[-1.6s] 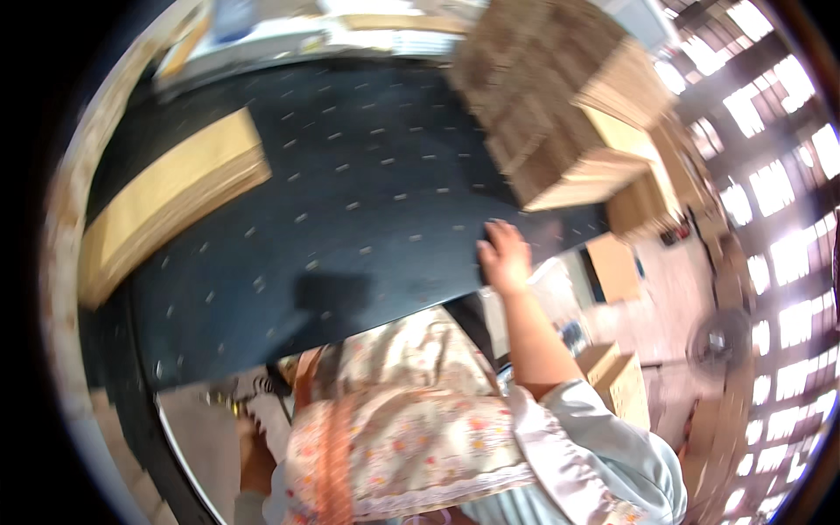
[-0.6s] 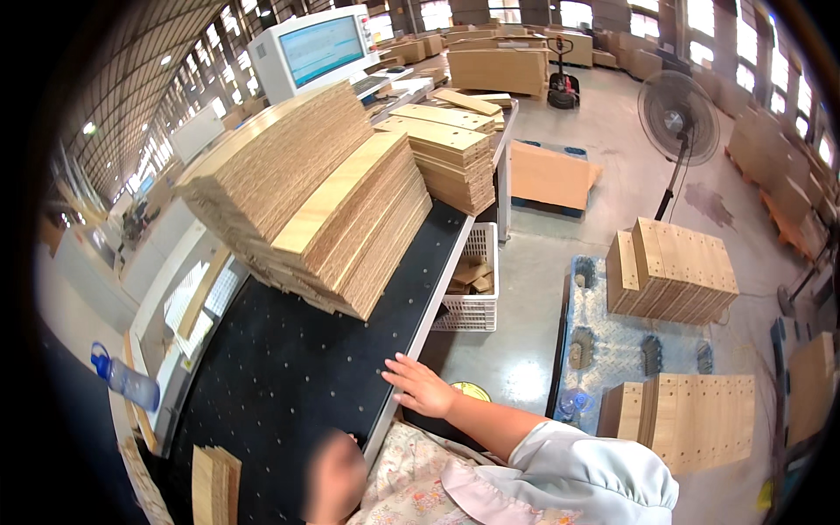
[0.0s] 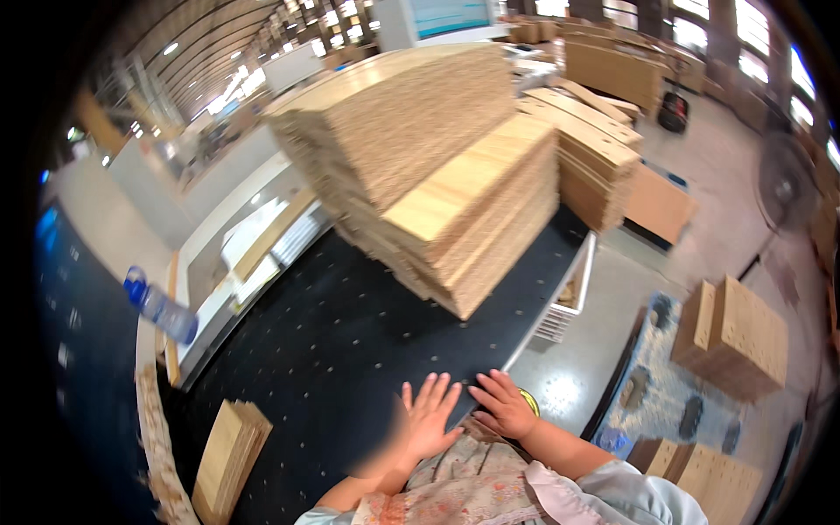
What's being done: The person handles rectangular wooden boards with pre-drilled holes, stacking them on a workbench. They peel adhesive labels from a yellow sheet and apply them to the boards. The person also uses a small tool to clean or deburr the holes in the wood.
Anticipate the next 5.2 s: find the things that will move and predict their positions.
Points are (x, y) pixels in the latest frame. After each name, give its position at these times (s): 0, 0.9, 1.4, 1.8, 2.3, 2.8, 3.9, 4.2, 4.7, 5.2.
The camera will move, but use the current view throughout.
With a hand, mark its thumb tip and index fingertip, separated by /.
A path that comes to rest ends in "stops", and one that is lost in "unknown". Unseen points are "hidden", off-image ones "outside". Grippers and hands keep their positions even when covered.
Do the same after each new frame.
stack of drilled wooden boards: (593, 122) (593, 122) (593, 122) (593, 122) (593, 122) (593, 122) (599, 142) (600, 143) (598, 146) (614, 160)
left hand: (460, 429)/(455, 385) (461, 429)/(458, 383) (497, 372)/(499, 325) (497, 374)/(496, 329) (493, 374)/(495, 324) (489, 376)/(490, 327) (459, 369)/(457, 342) (458, 367)/(458, 341) unknown
right hand: (479, 417)/(472, 389) (495, 410)/(476, 387) (604, 264)/(605, 261) (610, 213)/(609, 215) (596, 217)/(604, 222) (596, 220)/(598, 220) (589, 187)/(625, 168) (587, 189)/(624, 168) (588, 198)/(618, 178) (600, 218)/(633, 197)

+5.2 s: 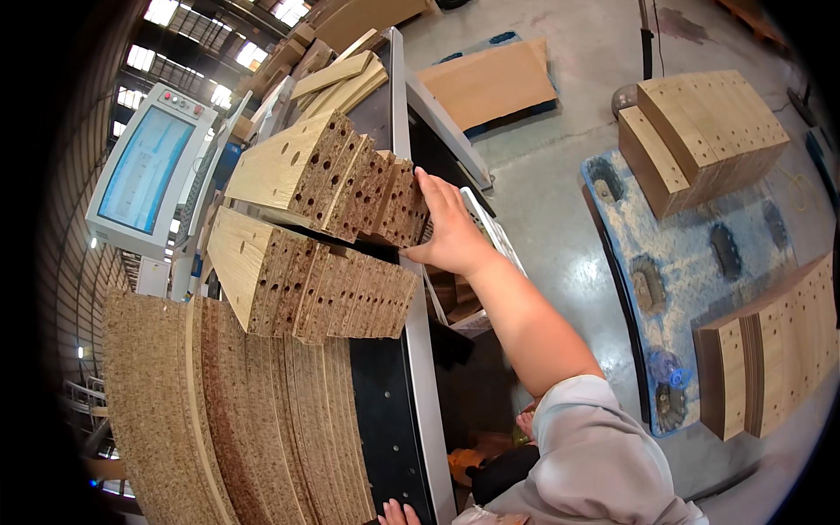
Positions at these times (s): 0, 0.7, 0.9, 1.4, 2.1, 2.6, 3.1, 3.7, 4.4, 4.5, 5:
right hand: (406, 254)/(421, 170) (375, 209)/(388, 164) (377, 230)/(390, 156) (378, 243)/(388, 154) (383, 251)/(396, 176) (383, 253)/(394, 171) (361, 245)/(384, 139) (372, 246)/(390, 150) (365, 244)/(384, 142) (367, 243)/(383, 143) (374, 238)/(384, 148)

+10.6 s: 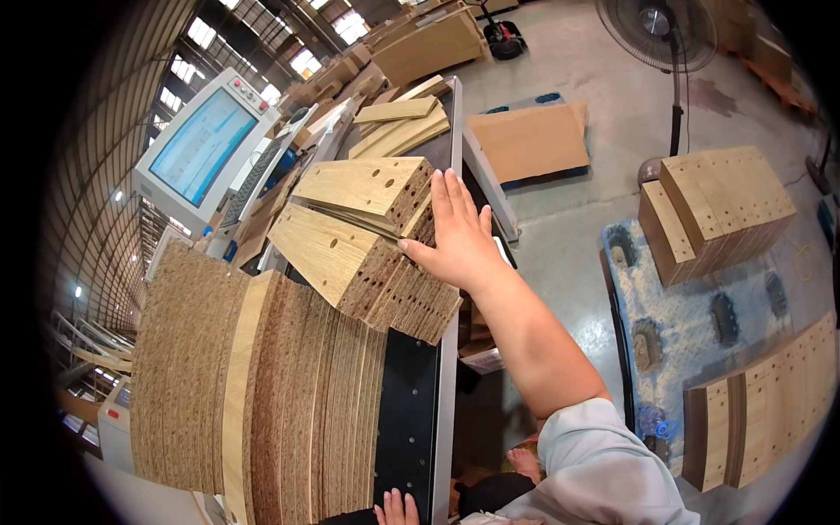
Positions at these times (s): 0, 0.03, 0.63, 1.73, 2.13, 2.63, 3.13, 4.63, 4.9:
pair of drilled wooden boards: hidden hidden hidden hidden hidden outside outside (296, 523) outside
left hand: (428, 520)/(408, 496) (428, 520)/(408, 496) (433, 522)/(409, 496) (442, 523)/(409, 492) (439, 517)/(414, 487) outside outside outside outside
right hand: (407, 247)/(444, 173) (407, 248)/(443, 173) (397, 233)/(429, 154) (499, 330)/(513, 306) (524, 462)/(524, 451) outside outside stops

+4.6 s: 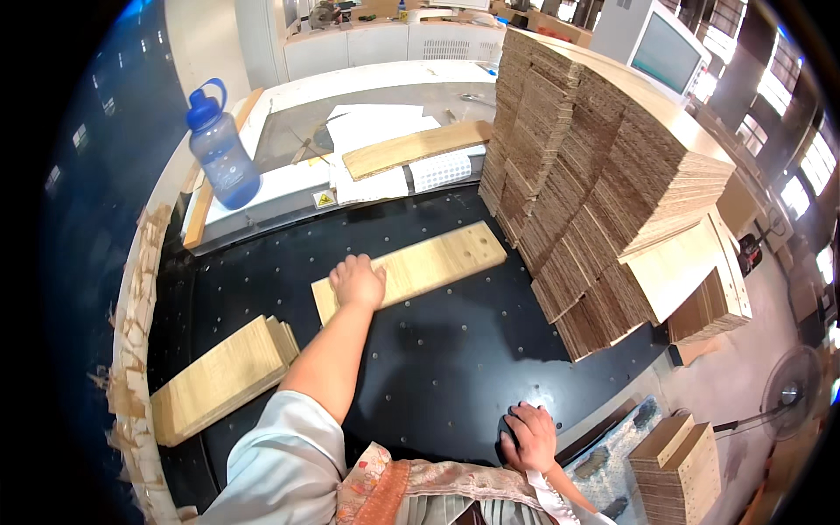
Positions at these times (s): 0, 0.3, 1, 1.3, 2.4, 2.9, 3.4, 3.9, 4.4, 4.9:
pair of drilled wooden boards: (412, 269) (437, 330) (438, 350) stops
pair of plain wooden boards: (217, 378) (217, 378) (223, 369) (236, 284) (236, 258) stops
left hand: (381, 269)/(366, 266) (403, 329)/(382, 300) (234, 406)/(212, 335) (249, 319)/(241, 252) (229, 264)/(230, 261) (236, 250)/(235, 253) (214, 246)/(232, 257) (218, 245)/(233, 254) (212, 245)/(227, 254) (210, 247)/(226, 258)
right hand: (507, 436)/(509, 420) (511, 434)/(514, 418) (513, 432)/(514, 418) (515, 434)/(517, 418) (524, 432)/(528, 414) (522, 431)/(526, 413) (524, 433)/(531, 412) (529, 432)/(536, 409) (522, 433)/(531, 413) (520, 436)/(528, 413)

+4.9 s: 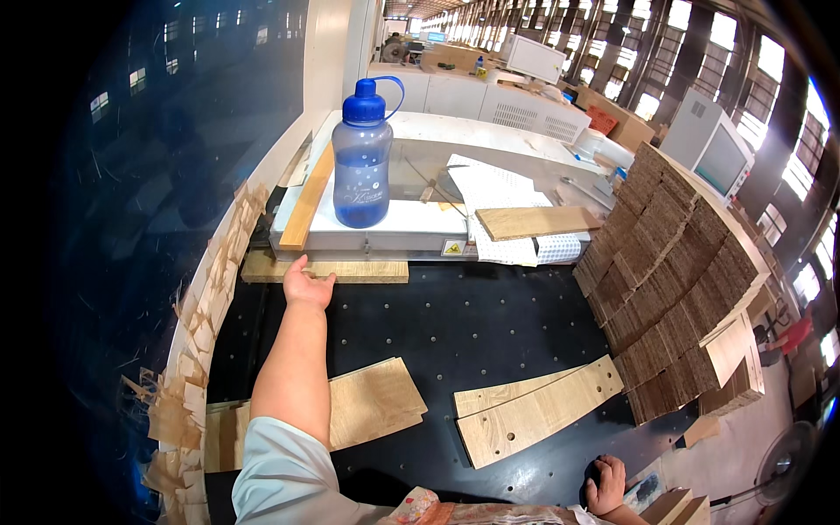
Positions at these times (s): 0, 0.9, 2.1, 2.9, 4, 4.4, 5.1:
pair of plain wooden boards: (324, 270) (334, 260) (339, 303) stops
left hand: (303, 252)/(309, 269) (294, 240)/(307, 241) (549, 507)/(575, 466) (545, 507)/(571, 470) (540, 505)/(567, 470) (528, 518)/(552, 480) outside/(539, 502)
right hand: (589, 483)/(599, 464) (578, 479)/(587, 461) (571, 471)/(578, 460) (568, 476)/(574, 469) (568, 478)/(575, 471) (573, 474)/(577, 468) (577, 513)/(582, 504)

